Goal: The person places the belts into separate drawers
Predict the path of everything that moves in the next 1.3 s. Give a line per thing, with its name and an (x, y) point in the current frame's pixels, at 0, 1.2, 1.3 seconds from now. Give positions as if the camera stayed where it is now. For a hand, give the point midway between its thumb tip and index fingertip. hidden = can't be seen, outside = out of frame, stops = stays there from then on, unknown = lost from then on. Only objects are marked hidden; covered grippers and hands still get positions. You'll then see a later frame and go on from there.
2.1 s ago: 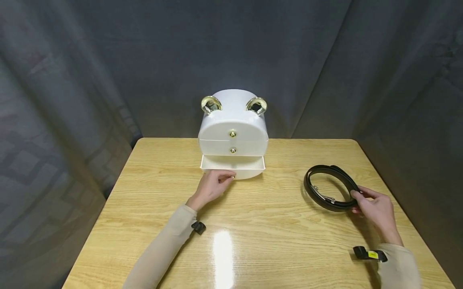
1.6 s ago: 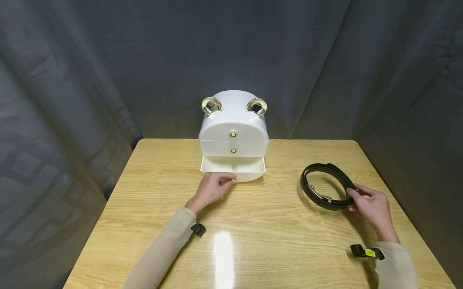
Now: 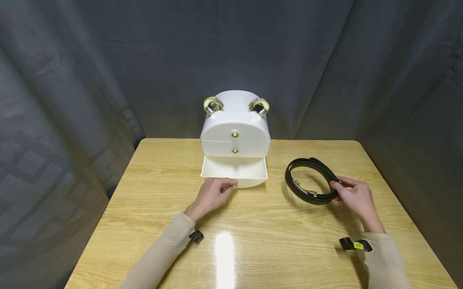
coiled black belt: (313, 181) (291, 181) (291, 180)
left hand: (238, 187) (221, 170) (215, 165)
right hand: (338, 180) (315, 176) (315, 175)

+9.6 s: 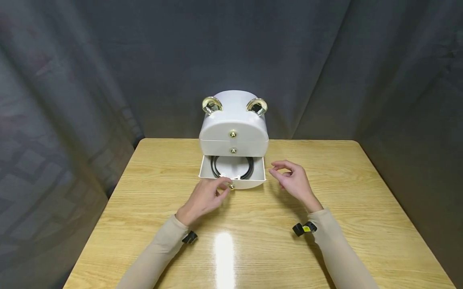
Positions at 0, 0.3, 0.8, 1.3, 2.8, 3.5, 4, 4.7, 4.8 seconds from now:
white bottom drawer with gold knob: (234, 177) (234, 177) (234, 178) (235, 177) (236, 172) (238, 169) (238, 166) stops
left hand: (233, 189) (236, 192) (236, 190) (236, 189) (238, 180) (237, 174) (237, 171) stops
right hand: (274, 169) (278, 173) (283, 180) (286, 187) (292, 188) (292, 189) stops

